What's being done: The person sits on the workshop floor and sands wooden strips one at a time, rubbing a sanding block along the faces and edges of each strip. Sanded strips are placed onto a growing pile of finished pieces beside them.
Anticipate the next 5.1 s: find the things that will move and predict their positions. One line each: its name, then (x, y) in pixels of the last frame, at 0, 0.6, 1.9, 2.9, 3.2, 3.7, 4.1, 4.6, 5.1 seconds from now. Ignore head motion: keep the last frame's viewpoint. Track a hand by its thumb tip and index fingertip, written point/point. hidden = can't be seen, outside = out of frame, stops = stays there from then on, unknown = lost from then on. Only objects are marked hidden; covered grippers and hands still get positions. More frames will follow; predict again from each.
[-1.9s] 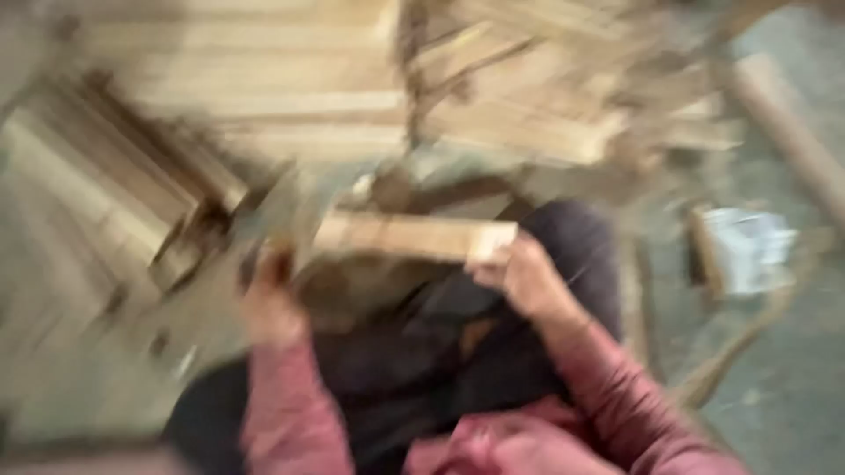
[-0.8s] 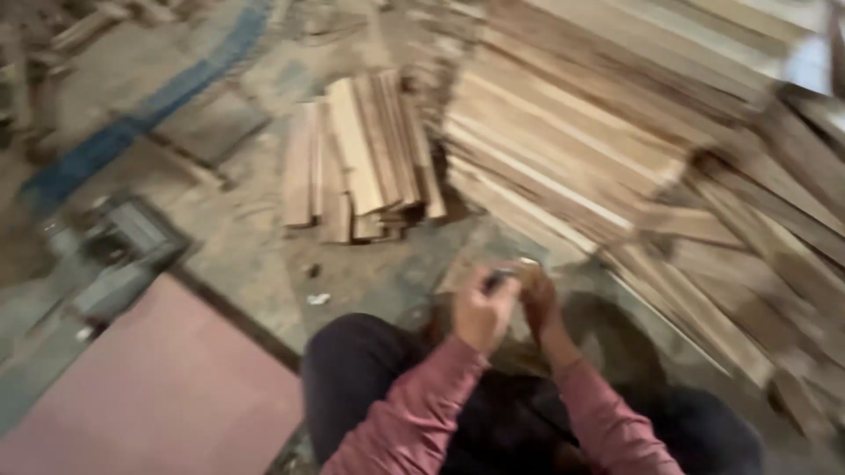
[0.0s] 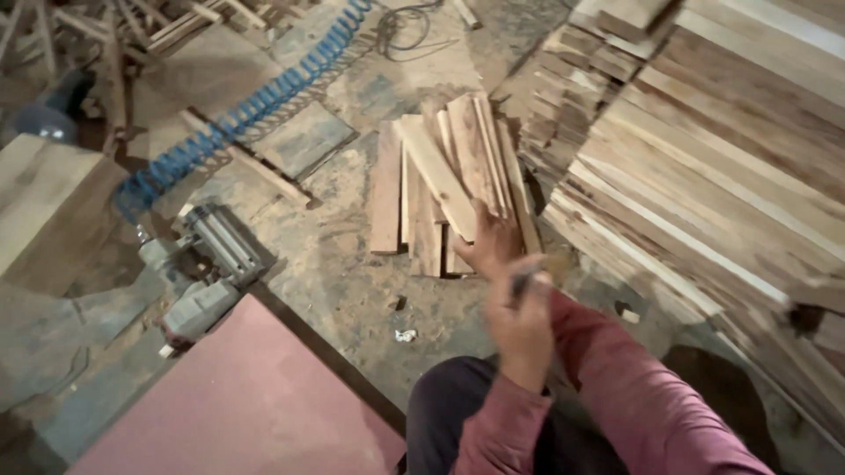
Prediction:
small sanding block: (535, 276) (491, 272) (649, 401) (679, 424) (623, 385) (750, 460) (753, 471) (740, 456) (749, 473)
pale wooden strip with knot: (437, 178) (611, 360) (626, 377) (640, 381) (635, 386) (643, 390) stops
left hand: (540, 276)/(539, 261) (483, 276)/(478, 259) (619, 411)/(649, 416) (675, 425)/(683, 416) (616, 377)/(617, 369) (740, 462)/(752, 452) outside/(764, 462) (720, 448)/(753, 452) (740, 468)/(763, 467)
right hand: (455, 237)/(477, 201) (738, 444)/(684, 401) (712, 421)/(706, 411) (740, 421)/(719, 416) (738, 420)/(723, 419) (764, 429)/(722, 420) (775, 433)/(727, 425) (776, 435)/(722, 418) (781, 438)/(719, 419)

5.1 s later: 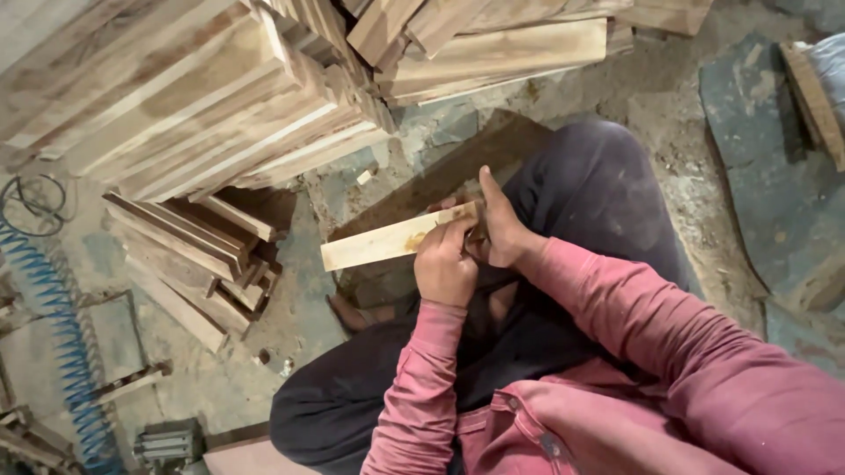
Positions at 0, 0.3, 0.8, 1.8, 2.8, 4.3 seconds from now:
small sanding block: (469, 235) (464, 239) (393, 237) (260, 297) (397, 248) (406, 255)
pale wooden strip with knot: (400, 237) (402, 239) (397, 240) (386, 236) (392, 251) (388, 250)
left hand: (463, 238)/(471, 220) (458, 257)/(471, 238) (389, 237)/(385, 222) (261, 298)/(248, 290) (397, 264)/(398, 244) (394, 269)/(397, 254)
right hand: (486, 168)/(444, 209) (491, 166)/(450, 207) (481, 167)/(440, 201) (449, 233)/(452, 219) (451, 233)/(431, 229) (449, 235)/(436, 225)

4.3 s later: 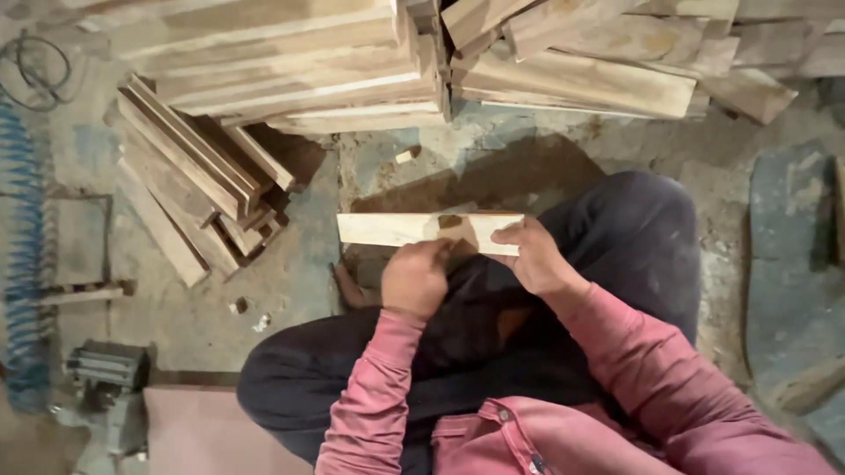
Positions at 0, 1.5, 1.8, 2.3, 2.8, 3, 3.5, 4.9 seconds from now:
small sanding block: (456, 241) (431, 231) (463, 243) (348, 254) (417, 254) (420, 250) (417, 248) (401, 247)
pale wooden strip with knot: (432, 231) (420, 237) (420, 239) (410, 244) (409, 240) (412, 239) (418, 236) (425, 235)
left hand: (440, 251)/(446, 237) (426, 227)/(424, 218) (462, 244)/(463, 230) (350, 259)/(348, 249) (407, 274)/(412, 250) (411, 266)/(415, 247) (401, 272)/(416, 246) (408, 254)/(408, 237)
right hand: (500, 232)/(486, 219) (496, 226)/(475, 222) (509, 207)/(471, 218) (474, 245)/(464, 223) (471, 260)/(454, 236) (471, 261)/(456, 236) (482, 254)/(468, 233) (481, 241)/(479, 220)

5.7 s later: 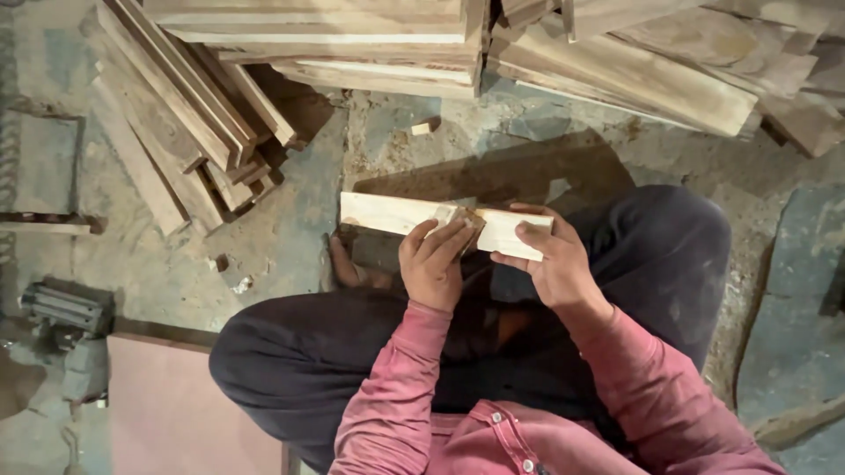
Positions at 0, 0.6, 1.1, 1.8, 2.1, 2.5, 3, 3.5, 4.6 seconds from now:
small sanding block: (462, 224) (458, 224) (448, 220) (435, 213) (477, 233) (475, 221) (474, 221) (449, 224) (515, 240)
pale wooden strip with knot: (446, 224) (478, 208) (466, 214) (448, 221) stops
left hand: (455, 247)/(467, 228) (457, 226)/(460, 214) (444, 225)/(439, 212) (430, 216)/(434, 201) (457, 246)/(469, 228) (463, 237)/(472, 219) (464, 239)/(473, 216) (439, 235)/(442, 218) (503, 250)/(501, 228)
right hand: (523, 226)/(513, 208) (536, 214)/(527, 223) unknown

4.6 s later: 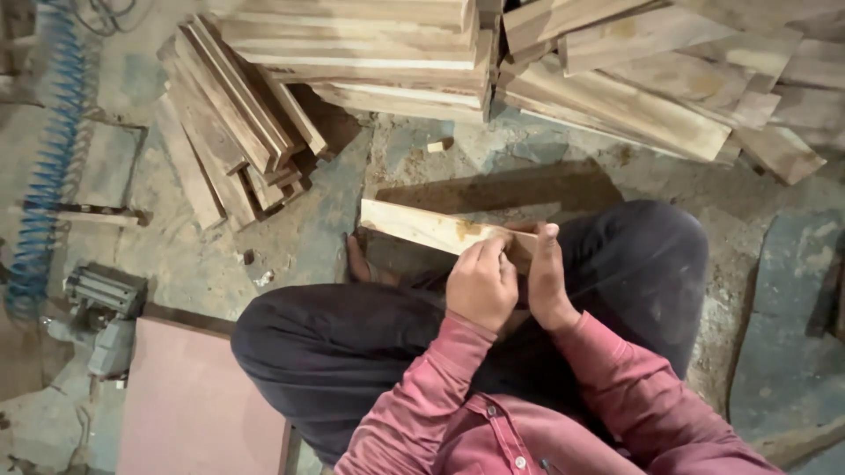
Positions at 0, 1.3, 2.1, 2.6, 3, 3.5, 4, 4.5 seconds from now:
small sanding block: (510, 247) (398, 249) (344, 262) (309, 212) (409, 228) (419, 231) (414, 236) (433, 230)
pale wooden strip with knot: (452, 234) (418, 251) (425, 243) (453, 233) (438, 235) (427, 235) (433, 232) (440, 232)
left hand: (498, 256)/(497, 235) (397, 248)/(397, 235) (337, 271)/(344, 245) (304, 219)/(305, 204) (404, 226)/(411, 216) (420, 233)/(421, 221) (416, 245)/(422, 227) (439, 231)/(434, 213)
right hand: (550, 230)/(510, 229) (482, 270)/(473, 250) (488, 256)/(485, 237) (523, 245)/(531, 195) (504, 259)/(516, 191) (501, 265)/(482, 227) (503, 260)/(494, 211) (504, 258)/(514, 203)

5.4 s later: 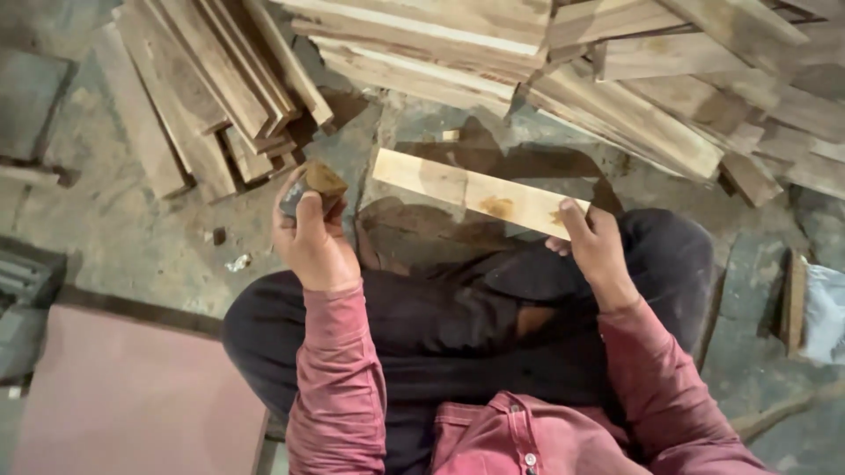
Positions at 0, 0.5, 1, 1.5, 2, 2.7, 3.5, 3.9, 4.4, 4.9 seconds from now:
small sanding block: (313, 190) (342, 200) (351, 184) (367, 191) (379, 187) (378, 174) (253, 197) (362, 195) (420, 194) (426, 198)
pale wooden strip with knot: (481, 194) (584, 235) outside hidden hidden hidden hidden hidden hidden hidden
brown grained wooden strip: (218, 73) (218, 73) (218, 73) (218, 73) (219, 44) (293, 73) (460, 213) (516, 220) (532, 213) (536, 210)
left hand: (307, 192)/(300, 171) (338, 199)/(344, 184) (339, 203)/(343, 194) (364, 196)/(360, 172) (377, 191)/(377, 169) (375, 181)/(377, 158) (247, 209)/(237, 190) (363, 197)/(365, 181) (409, 193)/(418, 180) (411, 219)/(429, 203)
right hand: (567, 201)/(554, 211) (724, 306)/(684, 305) outside (420, 180)/(422, 155) (272, 134)/(306, 57) (367, 121)/(378, 91) (560, 234)/(514, 245) (587, 240)/(567, 225) (594, 228)/(579, 206) (598, 222)/(583, 203)

